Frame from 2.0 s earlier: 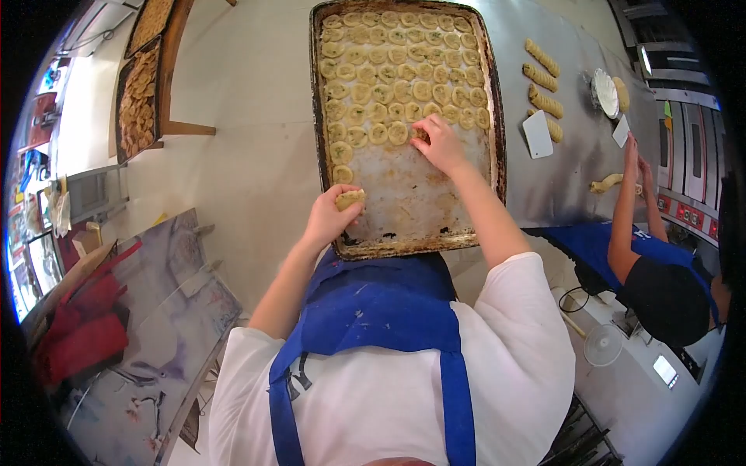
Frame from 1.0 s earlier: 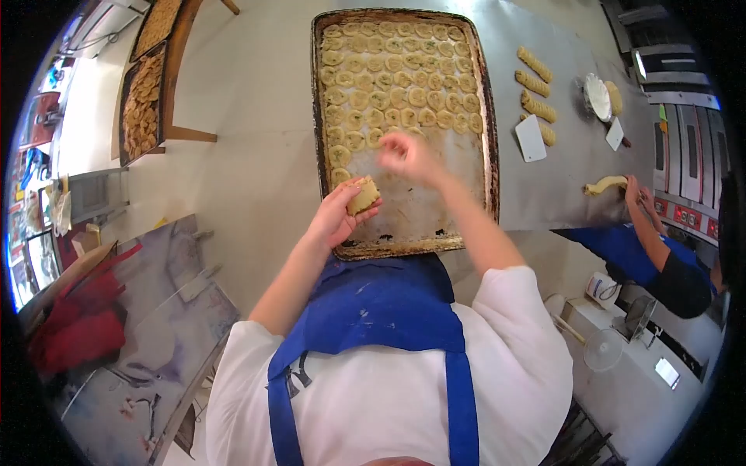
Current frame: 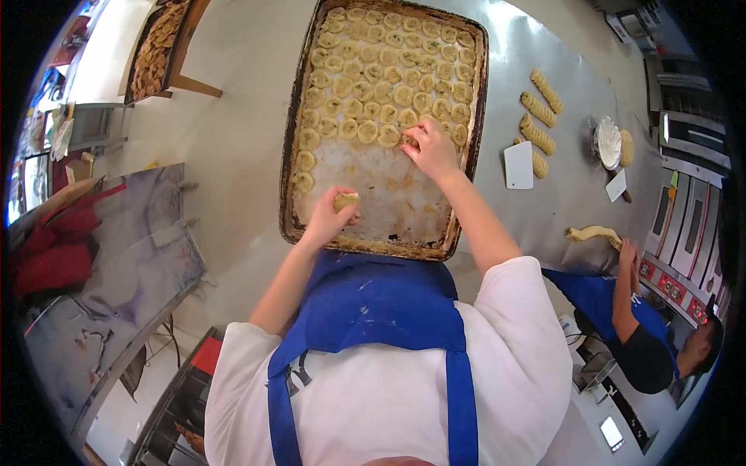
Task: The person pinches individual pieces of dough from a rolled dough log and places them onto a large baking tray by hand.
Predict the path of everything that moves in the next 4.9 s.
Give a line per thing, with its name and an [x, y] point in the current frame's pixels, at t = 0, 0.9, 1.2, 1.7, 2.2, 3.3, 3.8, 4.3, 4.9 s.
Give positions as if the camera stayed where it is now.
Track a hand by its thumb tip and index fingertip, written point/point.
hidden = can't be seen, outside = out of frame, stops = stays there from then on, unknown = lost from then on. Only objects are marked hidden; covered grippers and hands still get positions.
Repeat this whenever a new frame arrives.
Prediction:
short sliced dough log: [346, 202] [359, 194] [375, 198] [382, 196] [366, 194] [352, 205] [357, 219] [349, 208] [350, 214]
round dough slice: hidden hidden hidden [407, 189] [413, 158] [409, 169] stops
left hand: [354, 206]/[353, 194] [357, 193]/[364, 185] [372, 192]/[380, 184] [384, 205]/[385, 185] [369, 198]/[370, 187] [351, 203]/[355, 192] [362, 205]/[362, 204] [354, 195]/[352, 193] [351, 203]/[350, 200]
right hand: [404, 148]/[408, 133] [393, 128]/[397, 113] [383, 207]/[383, 182] [409, 194]/[411, 175] [418, 157]/[430, 149] [404, 169]/[409, 160] [370, 215]/[370, 208] [412, 171]/[414, 165] [407, 168]/[412, 156]

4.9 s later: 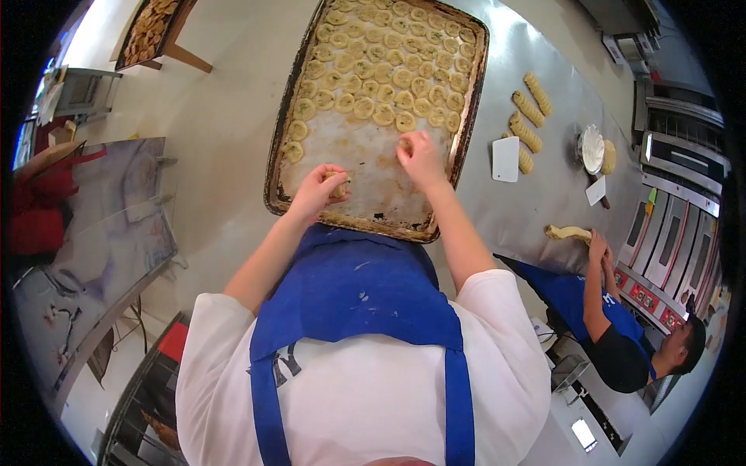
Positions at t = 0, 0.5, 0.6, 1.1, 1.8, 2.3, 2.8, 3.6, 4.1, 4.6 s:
short sliced dough log: [339, 186] [341, 187] [339, 186] [342, 182] [363, 189] [349, 182] [329, 174] [318, 185] [315, 183] [327, 185]
round dough slice: [404, 147] [422, 126] [422, 126] [423, 129] stops
left hand: [342, 175]/[341, 172] [342, 174]/[343, 172] [337, 172]/[342, 169] [342, 185]/[346, 171] [363, 177]/[366, 174] [349, 188]/[351, 173] [332, 185]/[335, 168] [322, 190]/[325, 175] [316, 190]/[320, 175] [327, 193]/[332, 178]
right hand: [400, 147]/[405, 136] [421, 120]/[432, 107] [421, 106]/[433, 89] [418, 99]/[431, 81] [369, 185]/[370, 175] [357, 192]/[356, 176] [386, 174]/[386, 159] [378, 138]/[399, 112] [395, 161]/[405, 154] [388, 178]/[395, 171]

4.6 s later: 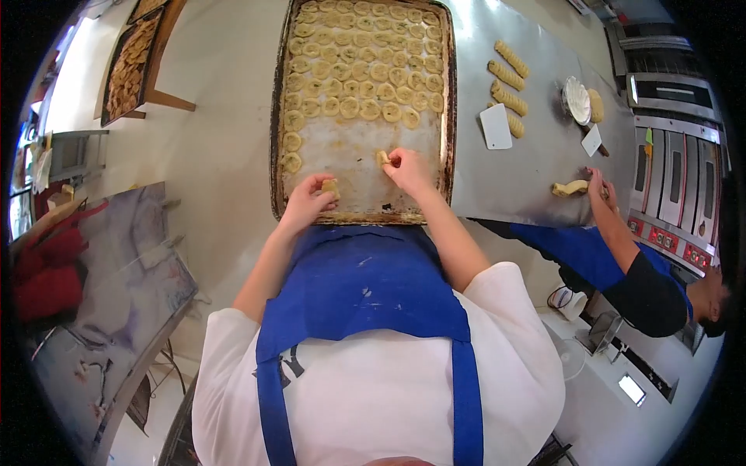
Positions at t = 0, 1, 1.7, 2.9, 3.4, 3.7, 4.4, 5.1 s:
short sliced dough log: [330, 186] [335, 186] [340, 185] [268, 187] [263, 187] [255, 188] hidden hidden
round dough slice: [382, 157] [430, 118] stops
left hand: [332, 194]/[333, 178] [334, 189]/[334, 174] [330, 176]/[332, 168] [266, 189]/[271, 175] [260, 190]/[265, 176] [249, 184]/[259, 174] [284, 171]/[295, 164] [270, 187]/[281, 176]
right hand: [387, 168]/[392, 160] [430, 126]/[432, 112] [339, 174]/[338, 166] [310, 133]/[315, 120] [295, 109]/[300, 82] [302, 98]/[317, 72] [282, 182]/[282, 166] [331, 129]/[333, 116]

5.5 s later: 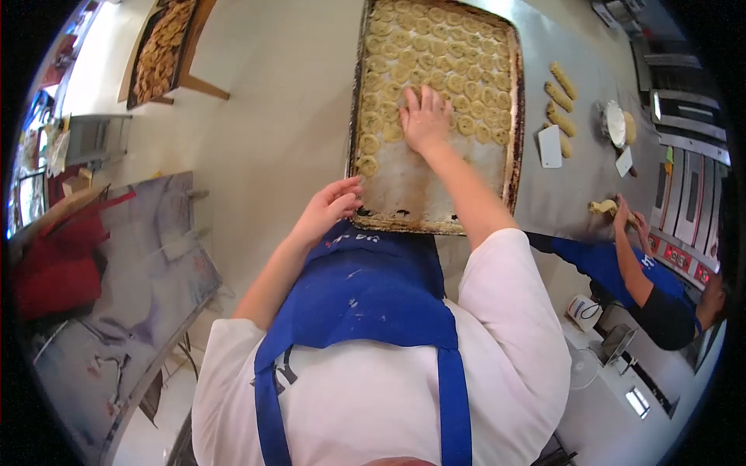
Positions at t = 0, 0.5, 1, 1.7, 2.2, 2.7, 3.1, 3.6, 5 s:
long sliced dough log: [564, 144] [564, 144] [564, 144] [564, 144] [560, 142] [526, 199] [486, 211] [393, 219] [371, 187]
round dough slice: hidden hidden hidden hidden hidden hidden hidden [423, 205] [402, 159]
left hand: [352, 195]/[357, 181] [355, 192]/[360, 177] [434, 191]/[429, 180] [514, 200]/[502, 189] [530, 160]/[526, 159] [508, 175]/[533, 175] [460, 191]/[494, 185] [370, 191]/[414, 196] [344, 165]/[387, 159]
right hand: [402, 111]/[409, 89] [433, 103]/[458, 82] [542, 148]/[566, 146] [550, 146]/[541, 143] [557, 169]/[553, 160] [560, 186]/[575, 165] [512, 208]/[509, 184] [433, 213]/[426, 195] [438, 167]/[446, 149]

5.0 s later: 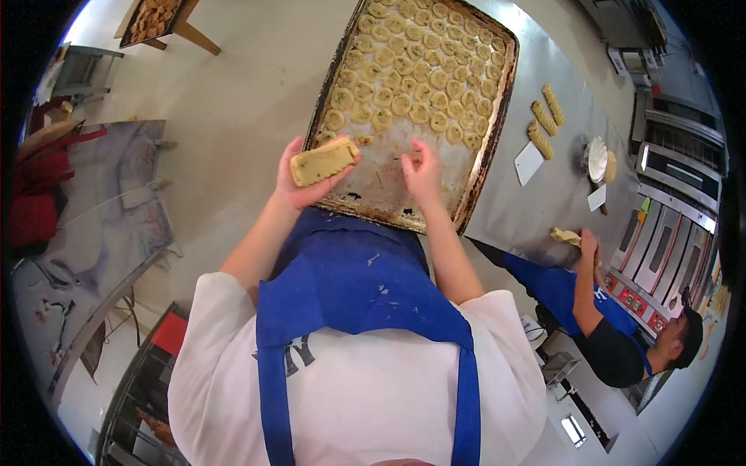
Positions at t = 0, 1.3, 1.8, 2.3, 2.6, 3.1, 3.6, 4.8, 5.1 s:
long sliced dough log: [324, 162] [328, 181] [328, 180] [333, 169] [350, 167] [361, 170] [362, 174] [354, 174] [354, 167]
round dough slice: [362, 140] [400, 125] stops
round dough slice: hidden hidden hidden hidden hidden [408, 162] [419, 145] [417, 136] [417, 134]
left hand: [302, 134]/[348, 137] [303, 146]/[349, 154] [301, 146]/[345, 151] [290, 134]/[359, 141] [325, 127]/[376, 145] [343, 133]/[382, 147] [332, 139]/[370, 151] [326, 143]/[359, 156] [321, 136]/[362, 152]
right hand: [400, 157]/[413, 141] [396, 131]/[400, 118] [388, 100]/[401, 78] [382, 131]/[380, 109] [382, 161]/[379, 142] [417, 146]/[410, 144] [415, 151]/[417, 135] [406, 105]/[420, 83] [382, 165]/[373, 145]

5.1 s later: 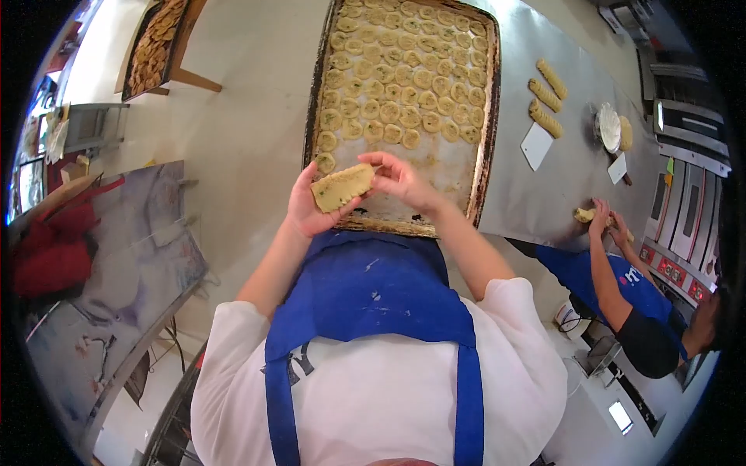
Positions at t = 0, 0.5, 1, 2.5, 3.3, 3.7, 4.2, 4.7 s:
long sliced dough log: [343, 186] [367, 195] [352, 187] [371, 195] [360, 192] [345, 199] [345, 193] [338, 191]
round dough slice: hidden [398, 188] [431, 144] stops
round dough slice: hidden hidden hidden [398, 191] hidden hidden [448, 154] [448, 154]
left hand: [311, 161]/[354, 168] [354, 169]/[379, 180] [329, 162]/[360, 166] [364, 179]/[379, 179] [342, 173]/[366, 174] [341, 190]/[355, 183] [352, 192]/[357, 184] [346, 200]/[348, 187]
right hand: [370, 179]/[362, 161] [397, 192]/[395, 176] [426, 148]/[429, 131] [393, 196]/[393, 178] [437, 128]/[445, 105] [444, 121]/[460, 99] [363, 201]/[364, 175] [388, 186]/[394, 168]

